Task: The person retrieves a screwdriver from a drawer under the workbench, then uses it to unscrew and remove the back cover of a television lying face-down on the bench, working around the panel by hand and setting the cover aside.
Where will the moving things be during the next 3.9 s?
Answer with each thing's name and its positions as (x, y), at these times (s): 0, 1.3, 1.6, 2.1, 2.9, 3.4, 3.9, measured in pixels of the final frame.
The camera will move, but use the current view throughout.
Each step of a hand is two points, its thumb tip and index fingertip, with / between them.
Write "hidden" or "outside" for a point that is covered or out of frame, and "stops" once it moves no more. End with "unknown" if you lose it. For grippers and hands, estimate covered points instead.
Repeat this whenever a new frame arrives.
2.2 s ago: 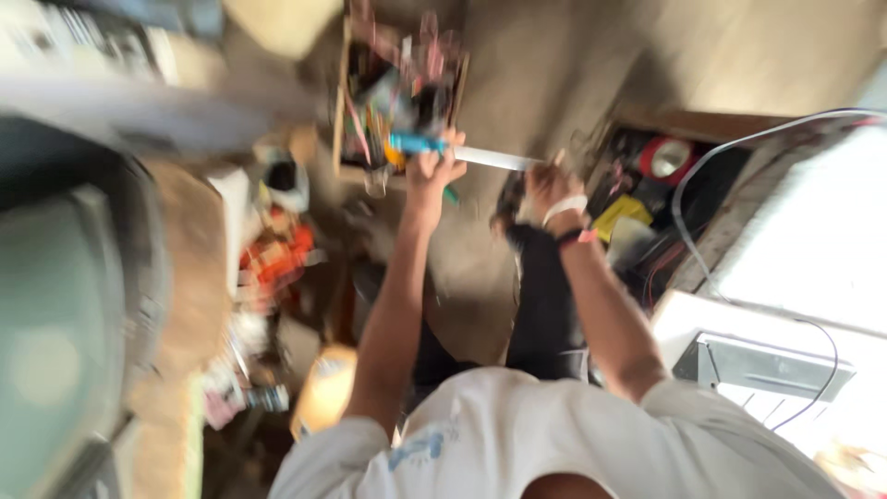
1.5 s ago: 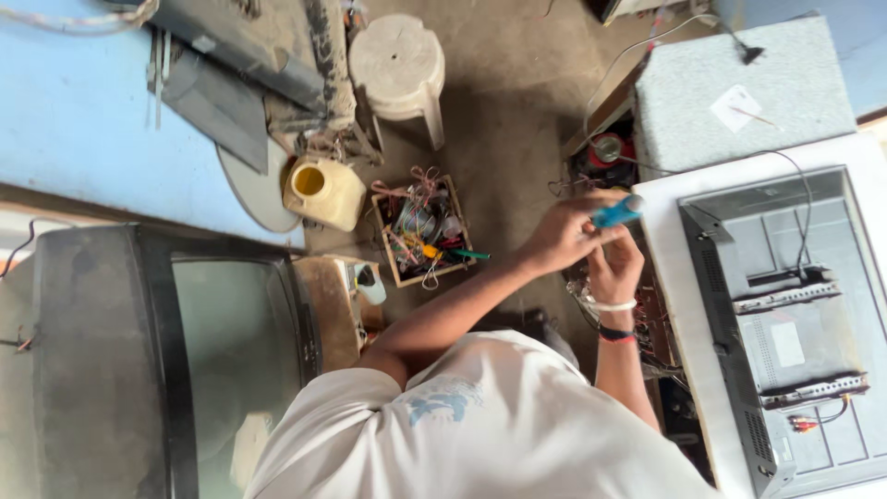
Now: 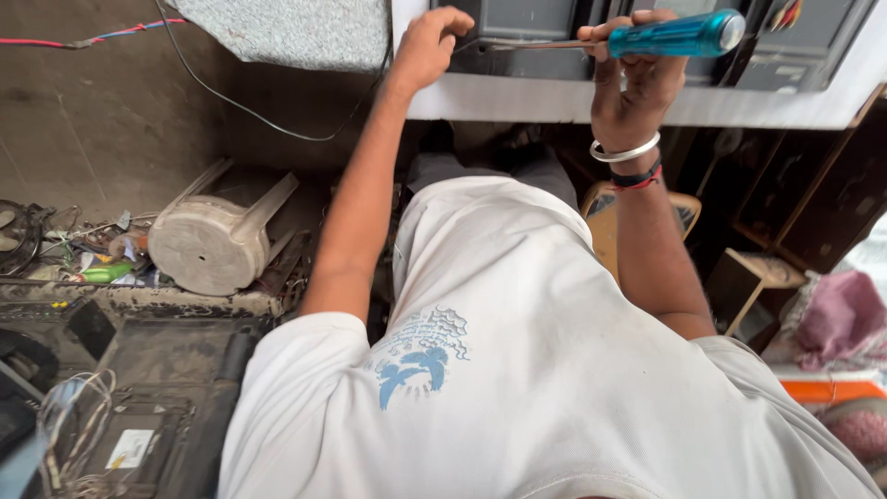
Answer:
blue-handled screwdriver: (604, 43) outside outside outside outside outside outside
black power cord: (377, 80) (377, 80) (377, 80) (377, 80) outside outside outside
left hand: (464, 26)/(482, 2) outside outside outside outside outside outside
right hand: (606, 41)/(642, 16) outside outside outside outside outside outside

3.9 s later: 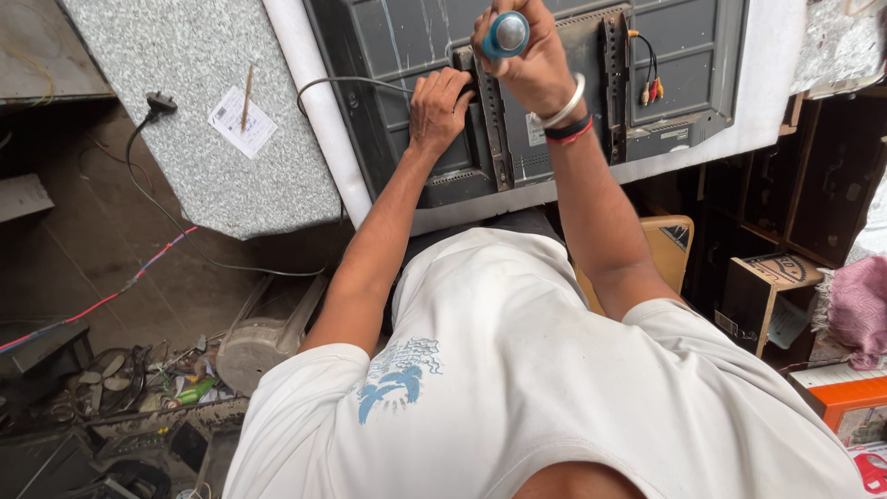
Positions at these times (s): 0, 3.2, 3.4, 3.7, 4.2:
blue-handled screwdriver: (499, 44) (525, 38) (516, 30) (505, 39) (506, 42)
black power cord: (309, 85) hidden hidden (228, 92) (228, 92)
right hand: (500, 71)/(494, 45) (517, 21)/(508, 23) (520, 15)/(494, 20) (501, 38)/(493, 31) (505, 32)/(490, 33)

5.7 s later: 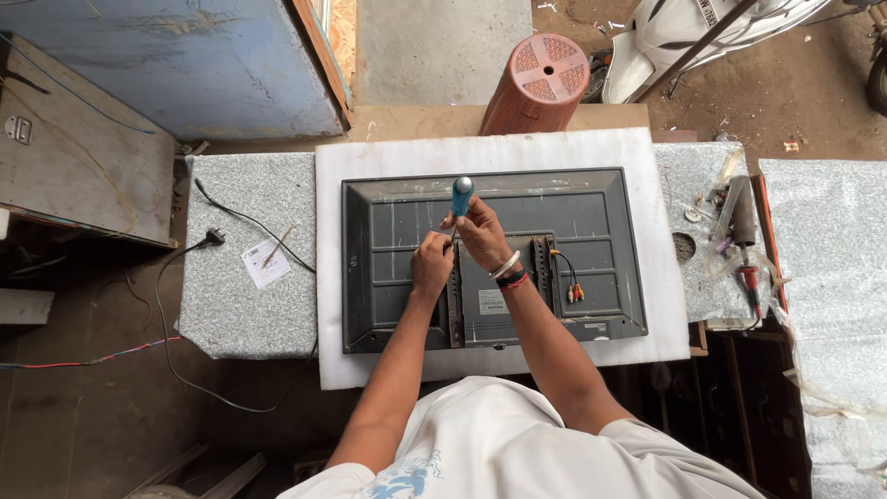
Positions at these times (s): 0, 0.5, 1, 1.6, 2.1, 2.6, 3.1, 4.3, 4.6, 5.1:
blue-handled screwdriver: (459, 215) (487, 214) (506, 239) (493, 238) (491, 229) (504, 229) (509, 229) (507, 221) (495, 219) (498, 221)
right hand: (453, 211)/(452, 200) (482, 219)/(482, 206) (502, 245)/(501, 231) (491, 239)/(488, 224) (490, 231)/(486, 216) (502, 231)/(499, 216) (506, 230)/(504, 215) (505, 222)/(500, 207) (493, 220)/(488, 205) (496, 223)/(491, 209)

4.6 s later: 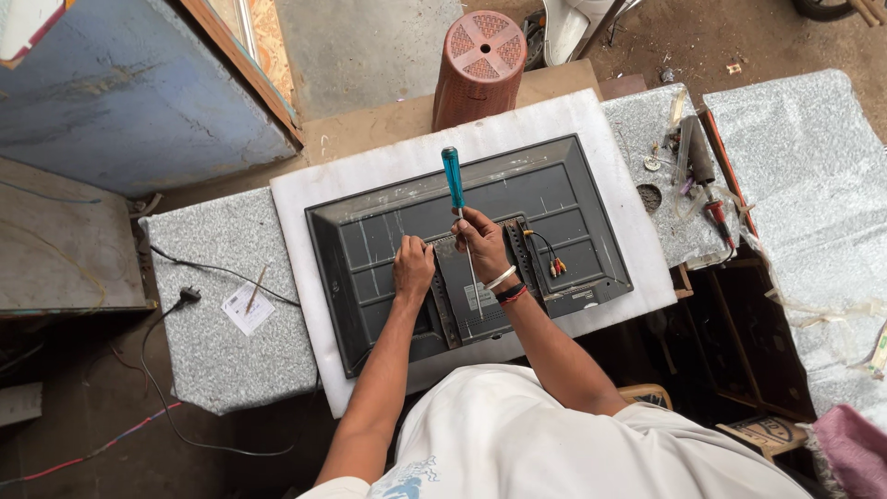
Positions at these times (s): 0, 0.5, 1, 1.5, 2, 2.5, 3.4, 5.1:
blue-handled screwdriver: (460, 213) (464, 216) (473, 223) (481, 229) (475, 227) (480, 224) (489, 249) hidden
left hand: (434, 244)/(423, 241) (432, 247)/(423, 242) (433, 245)/(429, 244) (426, 244)/(425, 240) (434, 239)/(423, 238) (381, 240)/(379, 249) (287, 336)/(273, 331) (466, 347)/(461, 337)
right hand: (458, 216)/(450, 202) (462, 218)/(454, 204) (471, 225)/(464, 211) (478, 229)/(472, 215) (471, 227)/(467, 211) (477, 225)/(470, 213) (480, 251)/(492, 223) unknown

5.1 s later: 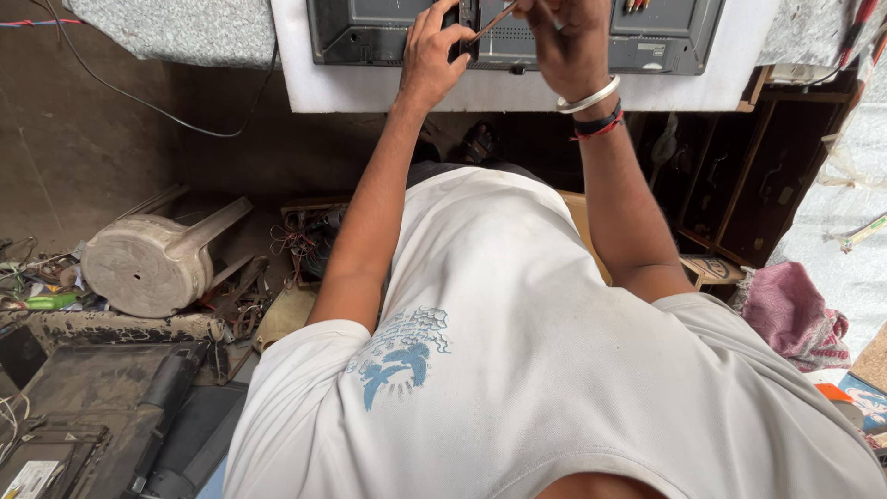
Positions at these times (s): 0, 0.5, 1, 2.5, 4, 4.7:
blue-handled screwdriver: hidden outside (499, 8) outside outside outside
left hand: (482, 48)/(483, 27) (480, 43)/(481, 23) (481, 35)/(482, 6) (478, 30)/(476, 7) (472, 35)/(462, 20) (473, 33)/(463, 12)

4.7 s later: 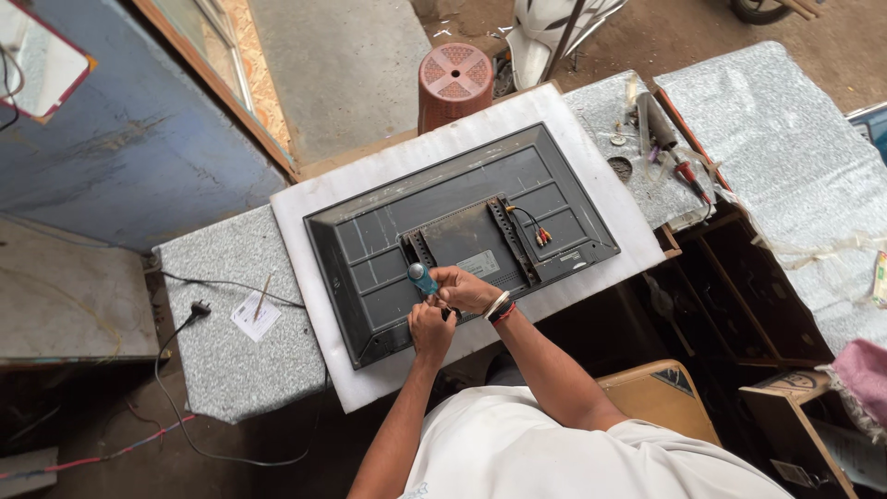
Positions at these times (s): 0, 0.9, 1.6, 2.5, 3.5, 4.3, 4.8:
blue-handled screwdriver: (430, 288) (431, 273) (429, 266) (441, 272) (460, 248) (448, 235) (428, 235)
perforated metal mounting bracket: (421, 258) (423, 277) (415, 273) (418, 279) (407, 284) (392, 281) (386, 284)
right hand: (434, 295)/(425, 293) (430, 273)/(415, 282) (431, 268)/(414, 271) (441, 273)/(425, 272) (456, 249)/(438, 245) (444, 236)/(431, 235) (426, 237)/(411, 237)

